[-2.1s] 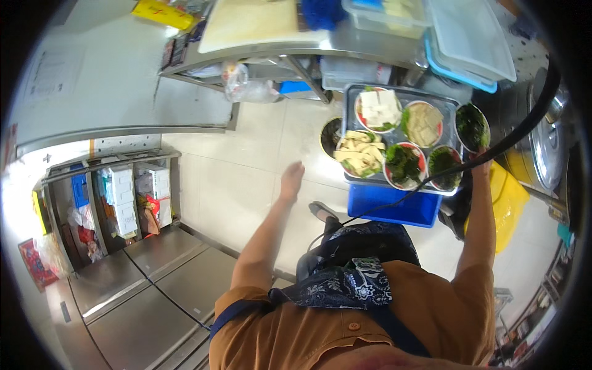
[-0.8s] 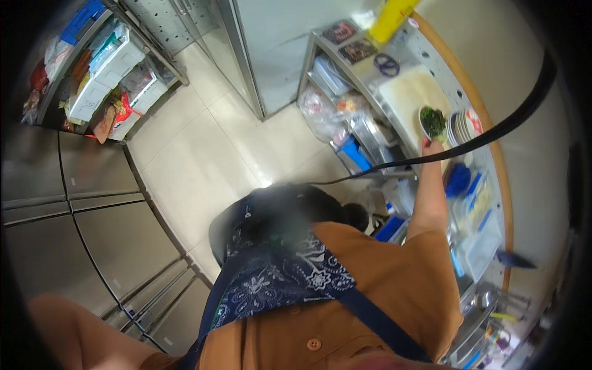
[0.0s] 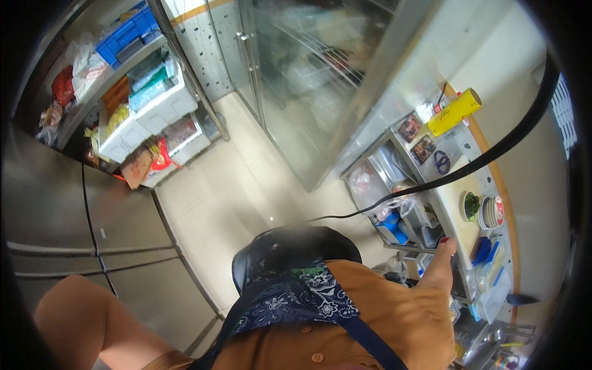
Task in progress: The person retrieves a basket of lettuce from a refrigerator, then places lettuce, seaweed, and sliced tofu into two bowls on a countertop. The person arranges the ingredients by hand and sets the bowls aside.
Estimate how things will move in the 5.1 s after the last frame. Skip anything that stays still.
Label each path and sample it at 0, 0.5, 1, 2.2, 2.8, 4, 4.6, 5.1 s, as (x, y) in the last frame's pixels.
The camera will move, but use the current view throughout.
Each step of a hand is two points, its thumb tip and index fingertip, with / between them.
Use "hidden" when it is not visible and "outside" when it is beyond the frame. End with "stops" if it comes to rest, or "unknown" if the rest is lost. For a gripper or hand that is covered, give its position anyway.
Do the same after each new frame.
glass refrigerator door: (319, 79) (319, 79) (319, 79) (291, 104) (239, 131) (319, 302) (319, 318) (318, 314)
blue basket of lettuce: hidden hidden hidden hidden hidden (317, 158) (315, 161) (305, 166)
right hand: (453, 235)/(448, 238) (389, 214)/(390, 215) (335, 200)/(335, 201) (228, 294)/(228, 293) (207, 184)/(219, 180) outside unknown

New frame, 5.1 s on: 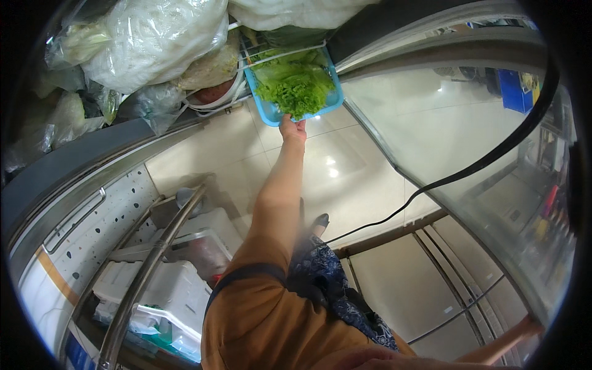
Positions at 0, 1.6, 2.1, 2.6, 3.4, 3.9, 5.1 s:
glass refrigerator door: (467, 153) hidden hidden (497, 231) hidden hidden hidden
blue basket of lettuce: (293, 81) (294, 124) (311, 153) (269, 242) (241, 293) (296, 208) hidden
left hand: (289, 111)/(289, 107) (272, 168)/(274, 164) (270, 199)/(273, 194) (252, 291)/(254, 282) (252, 309)/(254, 300) (277, 257)/(278, 247) outside/(487, 4)

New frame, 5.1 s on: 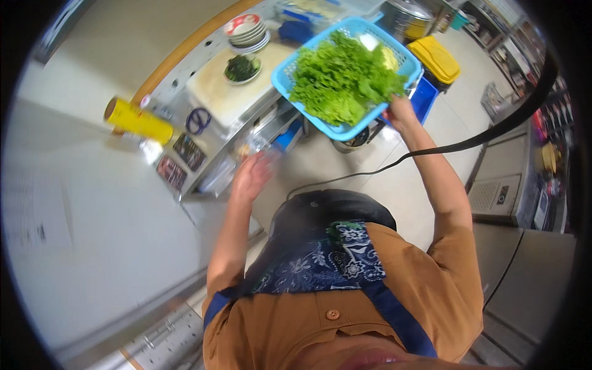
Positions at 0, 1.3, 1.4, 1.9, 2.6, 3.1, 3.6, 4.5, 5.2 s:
red-and-white bowl: (242, 69) (232, 75) (225, 75) (217, 76) (214, 81) stops
dark green seaweed: (240, 68) (228, 73) (222, 74) (214, 74) stops
blue basket of lettuce: (345, 78) (308, 8) (307, 7) (310, 0) outside stops
lettuce leaf lining: hidden (244, 70) (238, 70) (228, 71) stops
left hand: (249, 162)/(256, 160) (239, 92)/(233, 90) (232, 92)/(229, 90) (215, 101)/(220, 100) (218, 113)/(221, 113) (220, 117)/(224, 117) (222, 124)/(227, 122) (225, 127)/(229, 126) (227, 129)/(231, 129)
right hand: (381, 87)/(378, 86) (339, 8)/(336, 11) (338, 5)/(335, 8) (332, 4)/(329, 8) outside outside outside outside outside

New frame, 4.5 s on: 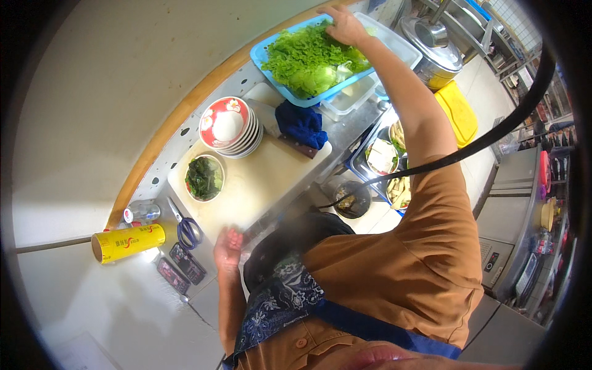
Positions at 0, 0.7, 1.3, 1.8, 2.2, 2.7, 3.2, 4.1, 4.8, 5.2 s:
large lettuce leaf: (331, 44) (345, 26) (332, 28) (243, 69) (187, 201) (186, 230) (187, 238) (201, 232) (207, 232) (203, 201)
left hand: (223, 231)/(227, 227) (226, 234)/(229, 231) (226, 233)/(229, 228) (246, 179)/(210, 160) (205, 193)/(190, 183) (185, 237)/(193, 218) (196, 248)/(195, 232) (204, 225)/(200, 224) (209, 226)/(204, 220) (212, 231)/(210, 223)
right hand: (328, 24)/(322, 13) (345, 1)/outside outside (204, 47)/(214, 35) (169, 199)/(171, 196) (208, 230)/(195, 226) (208, 235)/(196, 229) (200, 210)/(200, 217) (211, 224)/(207, 219) (203, 178)/(197, 170)

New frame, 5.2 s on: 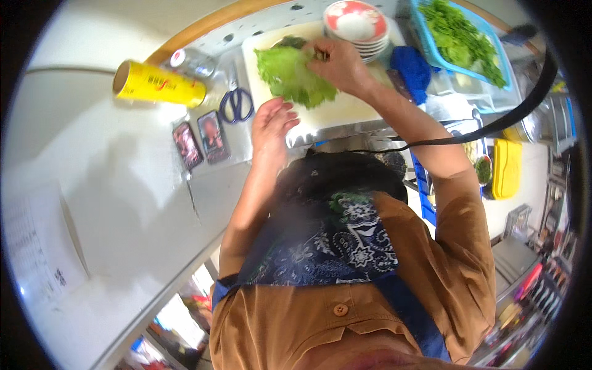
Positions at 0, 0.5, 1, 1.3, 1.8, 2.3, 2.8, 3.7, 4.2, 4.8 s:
dark green seaweed: (291, 43) (291, 43) (291, 43) (291, 43) (291, 43) (291, 43) (291, 43) (291, 43) (293, 57) (284, 54)
large lettuce leaf: (294, 76) (352, 11) (352, 16) (350, 17) (356, 18) (323, 93) (315, 102) (319, 98) (318, 115) (318, 115)
red-and-white bowl: (355, 22) (355, 22) (355, 22) (351, 23) (354, 26) (324, 95) (316, 108) stops
left hand: (277, 114)/(277, 106) (276, 126)/(277, 121) (277, 124)/(280, 119) (275, 126)/(279, 123) (274, 130)/(278, 126) (297, 114)/(303, 109) (290, 122)/(282, 106) (339, 130)/(327, 103) (286, 76)/(301, 54) (265, 47)/(269, 38)
right hand: (311, 53)/(309, 42) (352, 37)/(347, 28) (345, 52)/(341, 39) (348, 50)/(341, 44) (351, 46)/(347, 41) (335, 127)/(332, 118) (323, 115)/(317, 110) (352, 83)/(351, 82) (418, 169)/(419, 162) (414, 173)/(415, 166)

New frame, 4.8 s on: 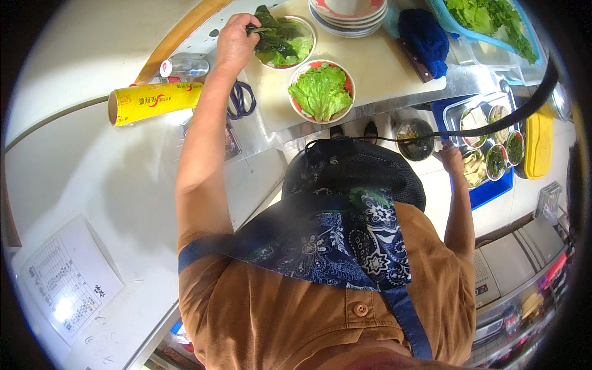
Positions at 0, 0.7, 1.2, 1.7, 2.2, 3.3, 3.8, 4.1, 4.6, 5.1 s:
dark green seaweed: (274, 37) (263, 46) (328, 86) (320, 88) (319, 89) (321, 87) (318, 90) (318, 92) (325, 94) (325, 94)
lettuce leaf lining: (295, 48) (295, 48) (295, 48) (295, 48) (295, 48) (295, 48) (285, 42) (278, 40) (272, 36) (271, 33)
left hand: (252, 33)/(254, 22) (246, 60)/(246, 44) (317, 98)/(312, 78) (313, 108)/(301, 86) (313, 104)/(305, 89) (297, 116)/(295, 106) (281, 67)/(281, 59) (253, 54)/(245, 48) (273, 65)/(277, 59) (294, 64)/(291, 38)
right hand: (441, 151)/(443, 142) (436, 93)/(433, 83) (329, 91)/(310, 72) (318, 72)/(313, 67) (329, 88)/(318, 76) (305, 47)/(298, 43) (331, 100)/(317, 84) (331, 98)/(320, 86) (302, 53)/(290, 48) (300, 47)/(294, 45)

